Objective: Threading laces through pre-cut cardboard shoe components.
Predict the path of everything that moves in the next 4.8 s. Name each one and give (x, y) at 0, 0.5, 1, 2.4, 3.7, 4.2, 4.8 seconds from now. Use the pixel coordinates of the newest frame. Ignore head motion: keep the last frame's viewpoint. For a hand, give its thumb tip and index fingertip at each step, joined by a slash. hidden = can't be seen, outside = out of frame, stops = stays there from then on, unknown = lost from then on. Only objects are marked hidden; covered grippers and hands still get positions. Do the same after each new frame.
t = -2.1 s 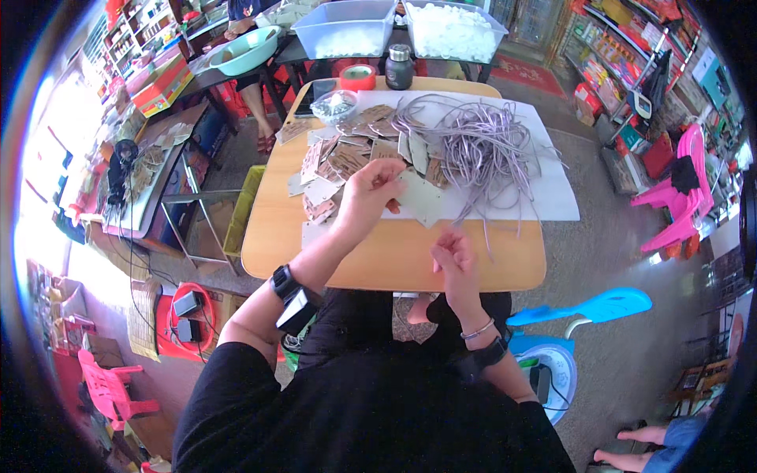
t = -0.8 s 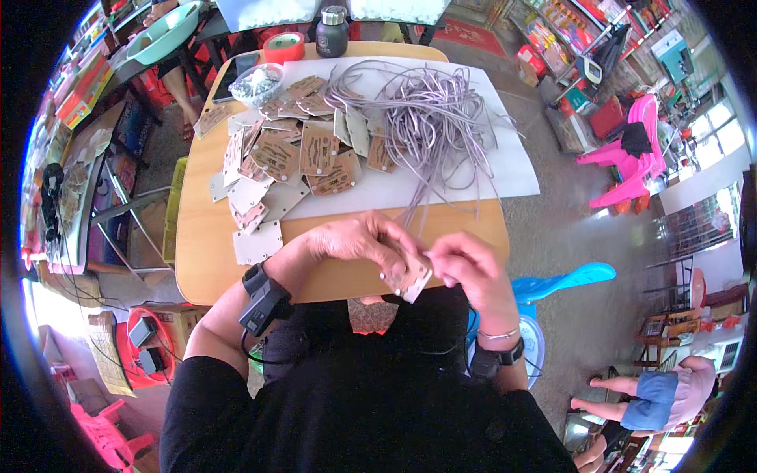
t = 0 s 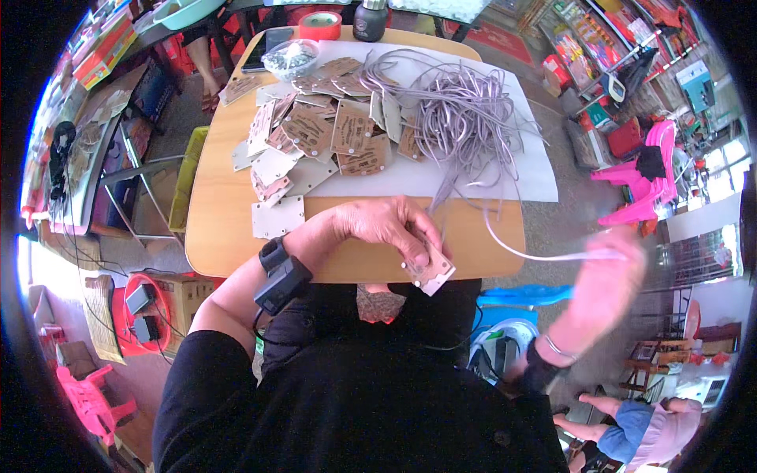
brown and white cardboard pieces with holes: (431, 271) (426, 188) (426, 192) (402, 192) (414, 200) (413, 201) (409, 196)
lilac lace: (520, 253) (429, 242) (427, 241) (393, 239) (405, 241) (408, 237) (396, 235)
left hand: (419, 262)/(432, 256) (424, 186)/(423, 173) (427, 193)/(427, 176) (409, 190)/(414, 179) (419, 185)/(415, 175) (419, 187)/(419, 178) (410, 181)/(417, 169)
right hand: (619, 251)/(621, 249) (451, 193)/(453, 192) (444, 191)/(447, 189) (426, 190)/(428, 189) (436, 189)/(437, 195) (434, 187)/(432, 191) (423, 187)/(425, 186)

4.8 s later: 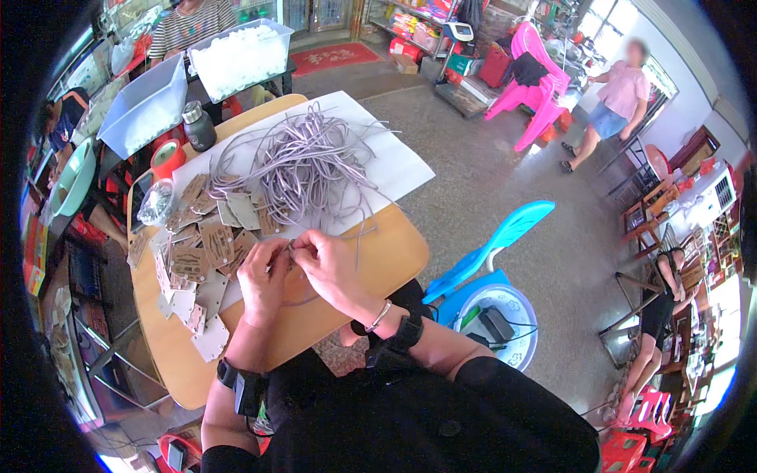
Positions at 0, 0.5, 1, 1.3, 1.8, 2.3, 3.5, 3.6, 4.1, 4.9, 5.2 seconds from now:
brown and white cardboard pieces with holes: (290, 266) (289, 268) (293, 277) (291, 280) (296, 276) (304, 274) (296, 260) (296, 260) (299, 268) (303, 281) (311, 278)
lilac lace: (300, 302) (299, 303) (302, 300) (296, 302) (304, 300) (316, 296) (311, 293) (311, 293) (310, 298) (321, 290) (329, 282)
left hand: (284, 254)/(282, 242) (287, 256)/(286, 246) (287, 258)/(287, 249) (290, 259)/(291, 253) (295, 259)/(296, 252) (302, 259)/(301, 249) (296, 254)/(290, 243) (296, 254)/(291, 243) unknown
right hand: (298, 251)/(301, 247) (299, 251)/(299, 243) (301, 256)/(303, 252) (302, 266)/(306, 253) (308, 260)/(312, 253) (312, 259)/(318, 256) (303, 245)/(305, 245) (303, 246)/(306, 244) (312, 250)/(317, 242) (309, 263)/(310, 259) (322, 255)/(326, 256)

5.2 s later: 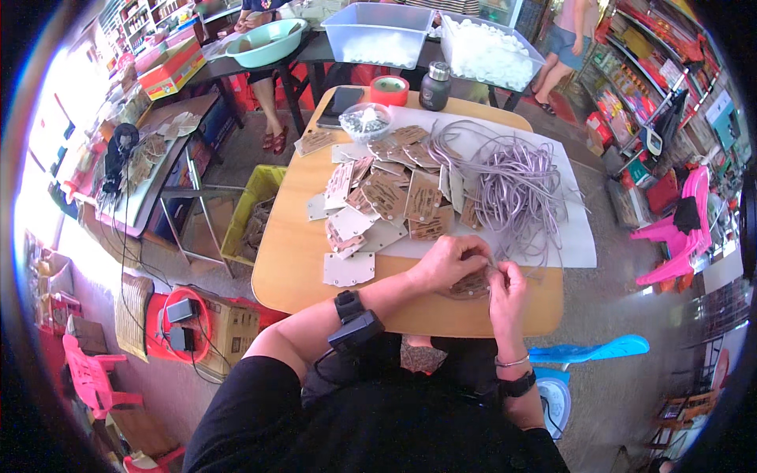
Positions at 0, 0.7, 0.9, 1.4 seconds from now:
brown and white cardboard pieces with holes: (472, 281) (469, 277) (469, 260) (464, 248)
lilac lace: (483, 294) (492, 282) (494, 284) (476, 280)
left hand: (481, 263)/(485, 253) (482, 257)/(486, 252) (474, 237)/(478, 234) (466, 223)/(471, 219)
right hand: (492, 270)/(493, 272) (547, 254)/(539, 253) (558, 254)/(557, 250) (493, 284)/(492, 277)

